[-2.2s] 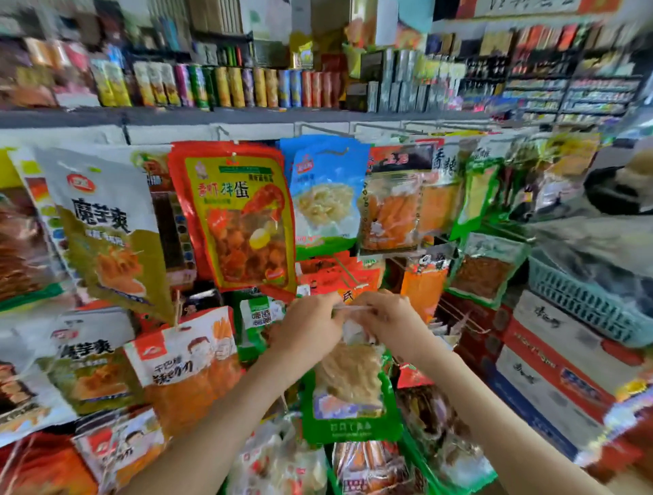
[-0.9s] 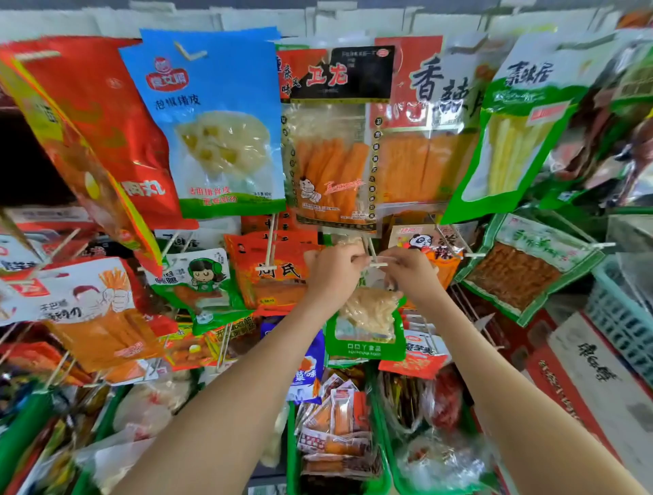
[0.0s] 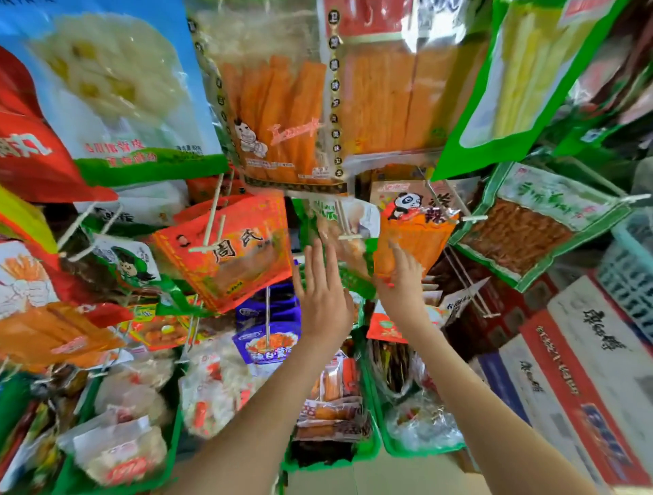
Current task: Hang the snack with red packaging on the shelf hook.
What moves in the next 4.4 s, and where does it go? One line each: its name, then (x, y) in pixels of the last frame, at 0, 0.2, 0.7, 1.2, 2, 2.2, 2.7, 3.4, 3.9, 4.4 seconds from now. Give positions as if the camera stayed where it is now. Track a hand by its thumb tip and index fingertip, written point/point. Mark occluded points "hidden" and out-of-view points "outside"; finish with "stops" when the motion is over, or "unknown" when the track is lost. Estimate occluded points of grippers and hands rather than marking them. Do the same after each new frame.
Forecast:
red and white konjac snack packet: (393, 322) (393, 322) (399, 320) (436, 368) (235, 475) outside outside outside outside outside
left hand: (346, 291)/(327, 245) (352, 344)/(348, 307) (379, 347)/(380, 329) (386, 361)/(390, 344) (166, 494)/(176, 492) outside unknown
right hand: (376, 276)/(390, 243) (396, 326)/(397, 304) (428, 318)/(425, 303) (440, 341)/(437, 340) (173, 486)/(188, 485) outside outside outside outside outside

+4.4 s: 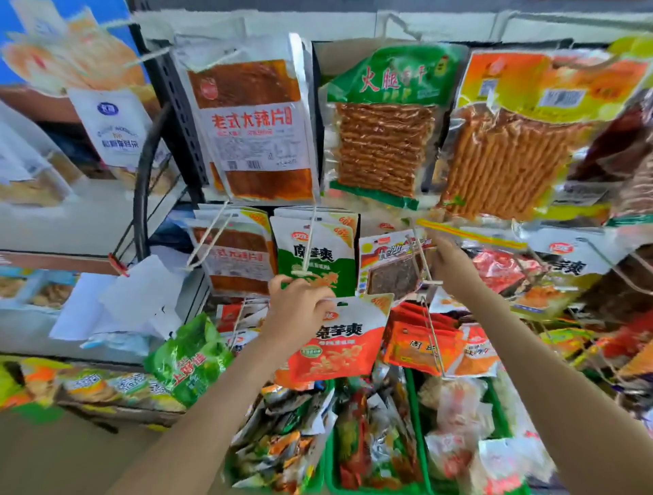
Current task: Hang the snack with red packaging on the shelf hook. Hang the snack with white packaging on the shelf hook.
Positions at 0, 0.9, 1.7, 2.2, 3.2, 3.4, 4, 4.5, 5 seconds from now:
red and white konjac snack packet: (337, 339) (332, 340) (363, 336) (412, 314) (397, 312) (406, 327) (394, 298) (395, 280) (393, 270)
white packet of black tofu snack: (393, 263) (403, 318) (454, 363) (457, 351) (457, 359) (456, 359) (460, 367) (484, 360) (457, 367)
left hand: (330, 292)/(334, 302) (325, 295)/(327, 298) (356, 289)/(363, 296) (416, 272)/(415, 275) (417, 275)/(415, 278) (423, 275)/(422, 281) (404, 256)/(402, 265) (395, 234)/(390, 243) (393, 293)/(384, 274)
right hand: (437, 256)/(422, 237) (435, 281)/(423, 270) (493, 324)/(478, 324) (509, 335)/(463, 300) (496, 316)/(467, 301) (496, 317)/(470, 304) (508, 327)/(491, 331) (529, 322)/(517, 326) (503, 347)/(495, 350)

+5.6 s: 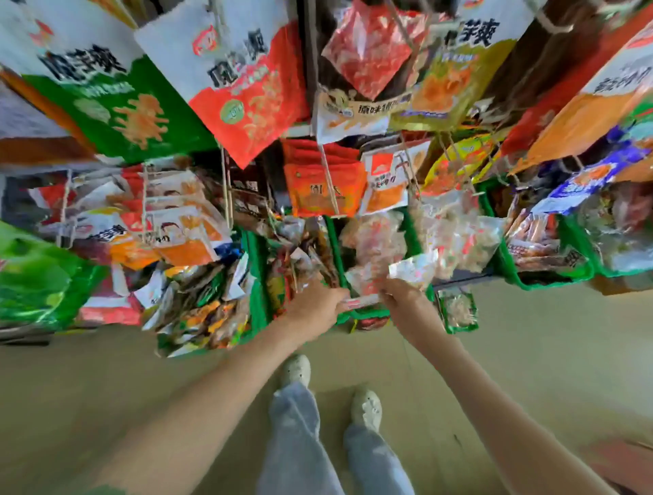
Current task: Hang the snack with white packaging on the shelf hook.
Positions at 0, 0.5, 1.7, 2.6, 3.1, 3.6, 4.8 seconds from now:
white packet of black tofu snack: (359, 302) (344, 351) hidden hidden hidden hidden hidden
left hand: (340, 301)/(344, 302) (322, 350)/(325, 351) (376, 310)/(366, 290) outside outside unknown
right hand: (383, 292)/(379, 291) (359, 347)/(358, 350) (397, 313)/(396, 296) outside outside unknown

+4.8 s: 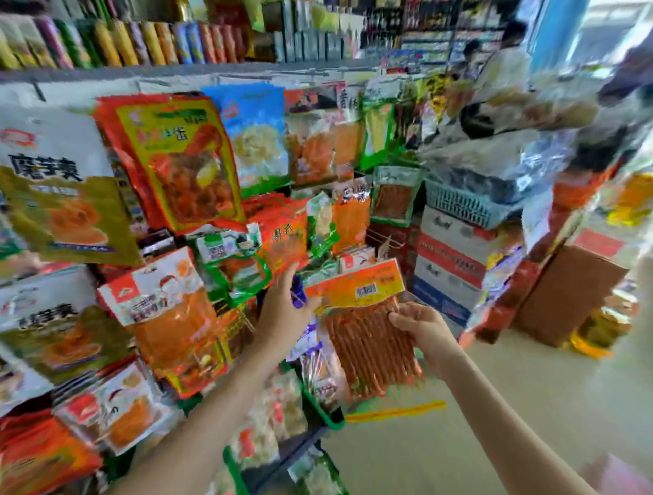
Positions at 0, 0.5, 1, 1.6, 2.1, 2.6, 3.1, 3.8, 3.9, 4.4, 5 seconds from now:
clear packet of spicy sticks with orange-yellow top: (369, 342) (398, 248) (393, 228) (375, 223) (381, 223) (380, 218) (378, 205) (379, 202) (382, 205) (382, 199) (377, 203)
orange panda snack packet: (352, 212) (352, 212) (352, 212) (350, 208) (389, 224) (406, 215) (411, 223) (408, 218) stops
left hand: (320, 296)/(298, 263) (371, 208)/(369, 213) (370, 203)/(369, 209) (360, 210)/(361, 213) (366, 203)/(364, 211) (366, 198)/(368, 203) (365, 191)/(368, 195) (372, 187)/(370, 190) (373, 187)/(370, 189) (372, 182)/(370, 186) (366, 182)/(364, 189)
right hand: (388, 320)/(387, 318) (408, 237)/(404, 236) (393, 206)/(393, 212) (366, 183)/(358, 180) (385, 188)/(391, 189) (412, 188)/(413, 191) (414, 196)/(416, 196) (407, 196)/(410, 196) (405, 198)/(408, 197) (408, 201)/(411, 200) (402, 200)/(406, 199)

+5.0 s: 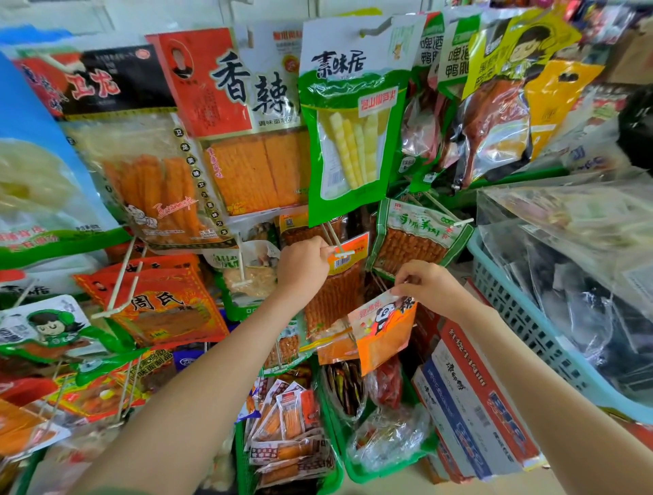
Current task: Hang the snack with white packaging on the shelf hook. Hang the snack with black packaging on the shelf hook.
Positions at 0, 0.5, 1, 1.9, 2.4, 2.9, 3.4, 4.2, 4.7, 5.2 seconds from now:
clear packet of spicy sticks with orange-yellow top: (335, 288) (333, 252) (322, 261) stops
orange panda snack packet: (384, 329) (374, 321) (365, 337) (343, 408) outside outside outside stops
green-edged packet of brown snack strips: (416, 241) (416, 241) (416, 241) (416, 241) hidden hidden hidden (420, 240) (428, 244) (444, 280)
left hand: (327, 241)/(325, 251) (307, 233)/(309, 224) (365, 311)/(360, 312) (317, 403)/(325, 404) outside outside (332, 457)/(318, 432) (404, 277)/(393, 245) (408, 247)/(400, 213) (404, 254)/(413, 218)
right hand: (392, 289)/(398, 291) (376, 278)/(381, 280) (370, 302)/(369, 306) (345, 406)/(337, 395) outside outside (351, 433)/(347, 423) (447, 239)/(459, 221) (457, 232)/(462, 198) (471, 236)/(480, 219)

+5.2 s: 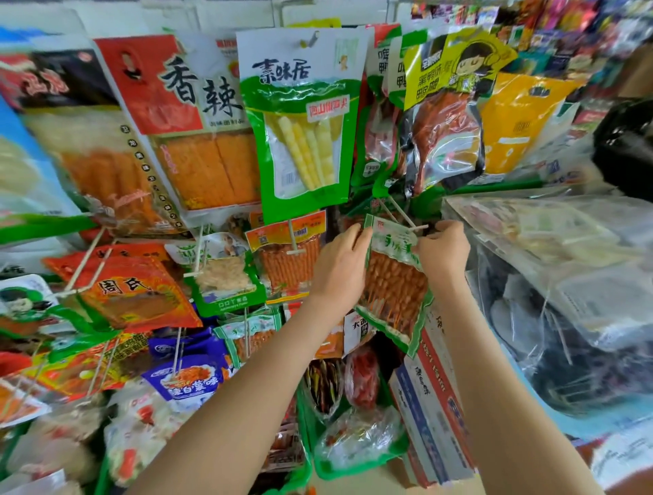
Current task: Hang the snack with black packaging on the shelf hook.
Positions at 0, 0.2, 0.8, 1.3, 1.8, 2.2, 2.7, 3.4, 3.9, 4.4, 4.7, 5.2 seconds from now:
green-edged packet of brown snack strips: (395, 284) (387, 306) (283, 358) (242, 417) (255, 376) (254, 370) (255, 370) (253, 346) stops
white snack packet with black lettering: (357, 330) (357, 330) (357, 330) (357, 330) (357, 330) (357, 330) (357, 330) (357, 330) (357, 330) (369, 316) (373, 336) (345, 406)
left hand: (357, 256)/(367, 222) (369, 272)/(376, 241) (265, 340)/(268, 335) (237, 383)/(239, 384) (242, 357)/(241, 360) (243, 355)/(244, 355) (244, 346)/(244, 349) (242, 374)/(241, 362) (332, 363)/(334, 356) (344, 326)/(349, 325) (359, 341)/(361, 334) (319, 390)/(316, 394)
right hand: (426, 242)/(437, 226) (415, 262)/(412, 250) (275, 338)/(275, 336) (244, 387)/(245, 387) (262, 361)/(253, 358) (253, 353)/(252, 352) (256, 344)/(255, 343) (304, 361)/(300, 353) (370, 336)/(365, 337) (389, 328)/(383, 318) (395, 340)/(383, 319) (353, 378)/(352, 368)

